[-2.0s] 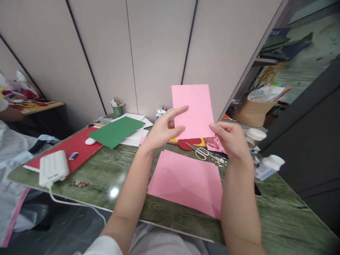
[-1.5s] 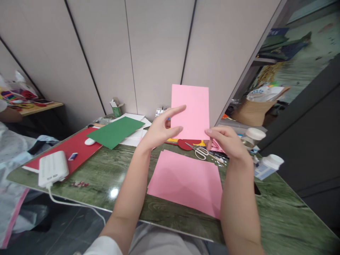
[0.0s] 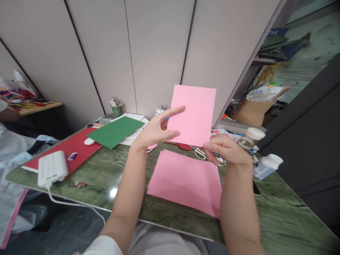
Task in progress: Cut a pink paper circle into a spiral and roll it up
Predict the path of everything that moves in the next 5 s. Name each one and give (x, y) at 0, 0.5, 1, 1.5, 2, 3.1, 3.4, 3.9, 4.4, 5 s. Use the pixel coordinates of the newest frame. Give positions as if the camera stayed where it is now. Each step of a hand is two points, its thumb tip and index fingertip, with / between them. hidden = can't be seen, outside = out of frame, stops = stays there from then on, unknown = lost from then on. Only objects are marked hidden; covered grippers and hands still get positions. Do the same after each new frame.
small pink paper sheet: (192, 115) (194, 117) (185, 128) (191, 135) (188, 145) (188, 137) (188, 137) (187, 131) (185, 123) (183, 117)
left hand: (183, 133)/(185, 109) (184, 138)/(187, 110) (184, 136)/(189, 113) (187, 145)/(197, 122) (183, 150)/(199, 136) (185, 139)/(191, 117) (186, 139)/(191, 116) (187, 134)/(189, 110) (185, 129)/(188, 116) (182, 124)/(183, 108)
right hand: (203, 145)/(211, 164) (207, 138)/(211, 159) (199, 141)/(211, 159) (202, 133)/(215, 154) (215, 124)/(217, 146) (202, 132)/(209, 153) (199, 136)/(209, 156) (197, 136)/(207, 157) (194, 137)/(205, 157) (190, 139)/(202, 154)

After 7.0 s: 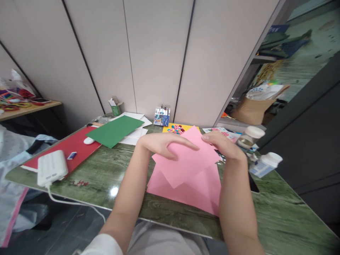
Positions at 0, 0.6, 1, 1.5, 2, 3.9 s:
small pink paper sheet: (186, 157) (186, 164) (188, 168) (180, 158) (178, 152) (171, 117)
left hand: (177, 158)/(199, 150) (180, 161)/(202, 156) (181, 163)/(204, 158) (176, 158)/(196, 151) (174, 152)/(190, 140) (167, 118)/(171, 108)
right hand: (199, 137)/(213, 146) (195, 137)/(207, 148) (194, 136)/(205, 146) (192, 141)/(205, 151) (195, 139)/(206, 150) (182, 149)/(183, 147)

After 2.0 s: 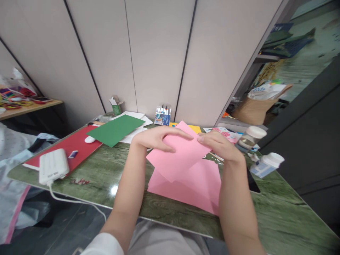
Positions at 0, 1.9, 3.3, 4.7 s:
small pink paper sheet: (178, 152) (172, 117) (171, 117) (184, 123)
large red paper circle: hidden (183, 143) hidden (185, 126)
left hand: (175, 151)/(191, 140) (168, 117)/(172, 107) (168, 116)/(172, 107) (181, 123)/(185, 111)
right hand: (196, 138)/(207, 149) (183, 148)/(183, 146) unknown

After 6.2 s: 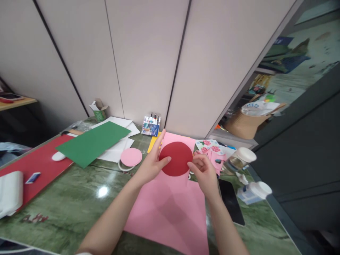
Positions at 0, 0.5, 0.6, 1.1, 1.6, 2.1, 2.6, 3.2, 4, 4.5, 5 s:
small pink paper sheet: (176, 158) (174, 179) (169, 185) (164, 188) (164, 188) (164, 188) stops
large red paper circle: (176, 159) (174, 178) (169, 183) (164, 187) (164, 187) (164, 188) stops
left hand: (173, 156)/(164, 130) (169, 179)/(173, 171) (166, 185)/(169, 176) (161, 187)/(164, 180) (161, 187)/(164, 180) (161, 189)/(164, 180) (154, 194)/(159, 184) (157, 181)/(161, 181) stops
right hand: (189, 162)/(193, 161) (185, 180)/(191, 174) (181, 185)/(185, 177) (174, 190)/(177, 190) (177, 187)/(176, 188) (177, 188)/(178, 189) (178, 188)/(178, 189) (177, 188)/(178, 189) (177, 186)/(177, 189) (176, 188)/(177, 192) (176, 188)/(176, 192)

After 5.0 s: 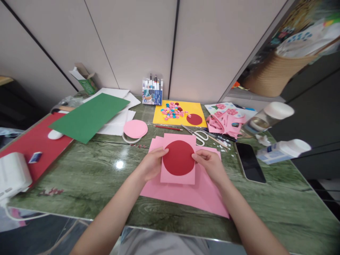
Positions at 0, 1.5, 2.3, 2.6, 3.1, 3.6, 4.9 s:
left hand: (171, 150)/(175, 148) (162, 163)/(168, 156) (170, 153)/(172, 152) (170, 153)/(171, 152) (168, 153)/(168, 153) (172, 154)/(175, 152) (178, 160)/(183, 152)
right hand: (192, 155)/(192, 159) (192, 154)/(193, 159) (192, 155)/(193, 159) (191, 155)/(193, 159) (192, 155)/(194, 159) (192, 155)/(194, 159) (192, 155)/(201, 165)

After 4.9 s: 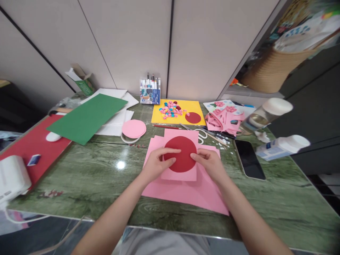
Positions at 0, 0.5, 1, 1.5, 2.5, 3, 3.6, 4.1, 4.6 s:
small pink paper sheet: (180, 154) (177, 152) (168, 147) (170, 147) (170, 146) (169, 146) (170, 147) stops
large red paper circle: (180, 154) (177, 152) (168, 145) (170, 146) stops
white-handled scissors: (200, 135) (200, 135) (194, 135) (199, 148) (198, 160) stops
left hand: (176, 159)/(181, 151) (174, 158)/(177, 147) (169, 152)/(168, 139) (170, 152)/(167, 135) stops
right hand: (191, 154)/(199, 163) (193, 150)/(193, 156) (197, 138)/(197, 134) (201, 151)/(203, 151) (199, 166)/(202, 170) stops

